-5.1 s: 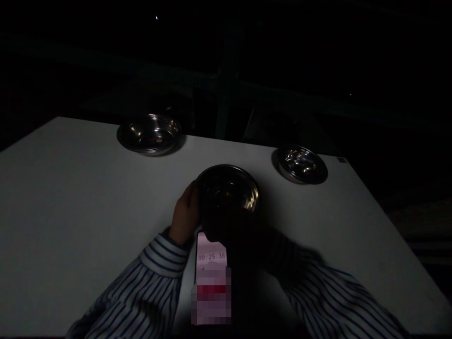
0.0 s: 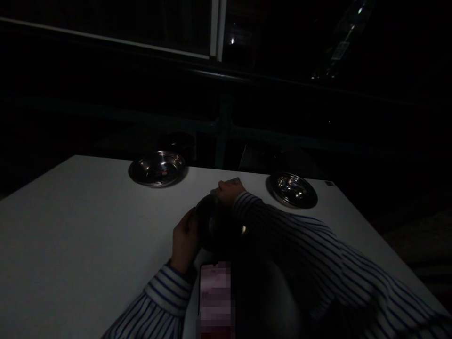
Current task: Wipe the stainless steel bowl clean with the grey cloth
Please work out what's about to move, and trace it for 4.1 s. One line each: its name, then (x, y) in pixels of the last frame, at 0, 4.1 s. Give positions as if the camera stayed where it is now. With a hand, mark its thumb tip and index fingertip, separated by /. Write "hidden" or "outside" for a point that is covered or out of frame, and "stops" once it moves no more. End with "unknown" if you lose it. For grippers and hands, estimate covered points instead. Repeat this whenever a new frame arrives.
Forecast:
steel bowl with yellow sticker: (222, 221) (228, 213)
grey cloth: (225, 187) (200, 205)
left hand: (200, 214)/(201, 206) (205, 223)/(210, 220)
right hand: (218, 195)/(217, 195) (200, 202)/(207, 204)

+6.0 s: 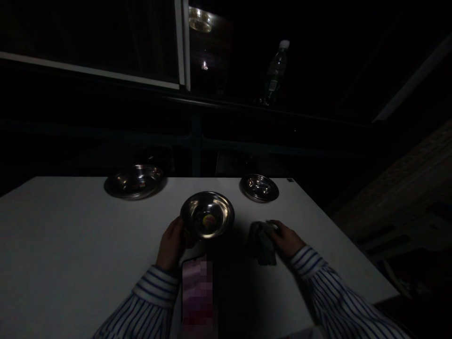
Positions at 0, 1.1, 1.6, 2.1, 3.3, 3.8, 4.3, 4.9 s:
steel bowl with yellow sticker: (208, 216) (218, 202) (219, 200) (219, 202) (219, 202) (219, 202) hidden hidden
plain steel bowl: (259, 187) (259, 187) (259, 187) (257, 188) (256, 185) (236, 181) (220, 196) (218, 200)
grey cloth: (262, 243) (263, 253) hidden hidden hidden hidden hidden hidden
left hand: (184, 219)/(189, 217) (199, 208)/(197, 203) (204, 205)/(202, 201) (197, 186)/(193, 185) unknown
right hand: (267, 228)/(266, 222) (243, 198)/(240, 201) (237, 200)/(237, 201) (262, 186)/(257, 186) (273, 180)/(273, 184) unknown

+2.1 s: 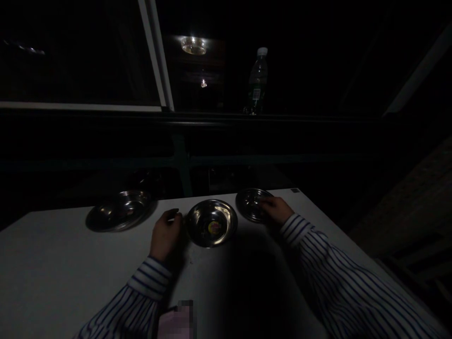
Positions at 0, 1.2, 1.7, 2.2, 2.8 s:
plain steel bowl: (255, 205) (256, 201) (231, 200) (214, 218) (213, 222)
right hand: (258, 205)/(254, 205) (274, 194)/(273, 199) unknown

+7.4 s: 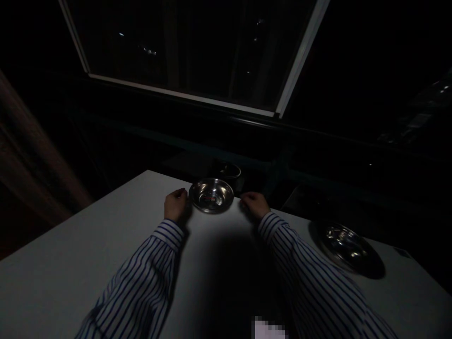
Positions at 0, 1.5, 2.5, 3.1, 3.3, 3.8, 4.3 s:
steel bowl with red sticker: (211, 195) (216, 185) (269, 248) (279, 259) stops
grey cloth: hidden hidden (361, 320) (360, 301) (375, 306) (356, 296) (352, 278)
left hand: (186, 193)/(186, 190) (193, 184)/(192, 182) (248, 245)/(244, 236) (259, 255)/(252, 249) (257, 246)/(243, 233) (321, 271)/(317, 264) (320, 260)/(307, 243)
right hand: (239, 195)/(239, 199) (242, 188)/(242, 187) (347, 282)/(340, 277) (372, 305)/(358, 293) (390, 303)/(374, 292) (390, 308)/(362, 270) (356, 279)/(350, 271)

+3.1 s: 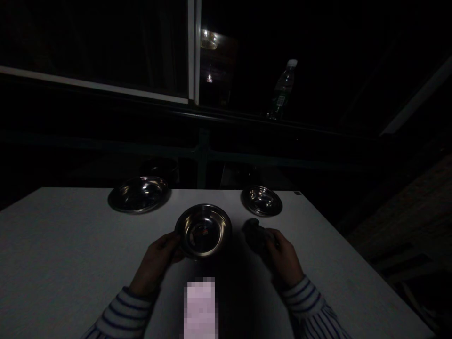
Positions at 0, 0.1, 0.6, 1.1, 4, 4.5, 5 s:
steel bowl with red sticker: (203, 232) (203, 233) (203, 233) (203, 233) (204, 218) (205, 220) (208, 221)
grey cloth: (256, 236) (259, 235) (234, 234) (226, 223) (210, 233) (216, 230) (218, 229)
left hand: (183, 236)/(184, 233) (178, 228)/(172, 222) (223, 227)/(225, 223) (214, 219)/(214, 211) (182, 220)/(184, 214) stops
right hand: (265, 236)/(261, 231) (270, 229)/(267, 227) (258, 232)/(250, 215) (237, 223)/(239, 219) (198, 239)/(195, 231) (205, 234)/(202, 228) (208, 246)/(201, 241)

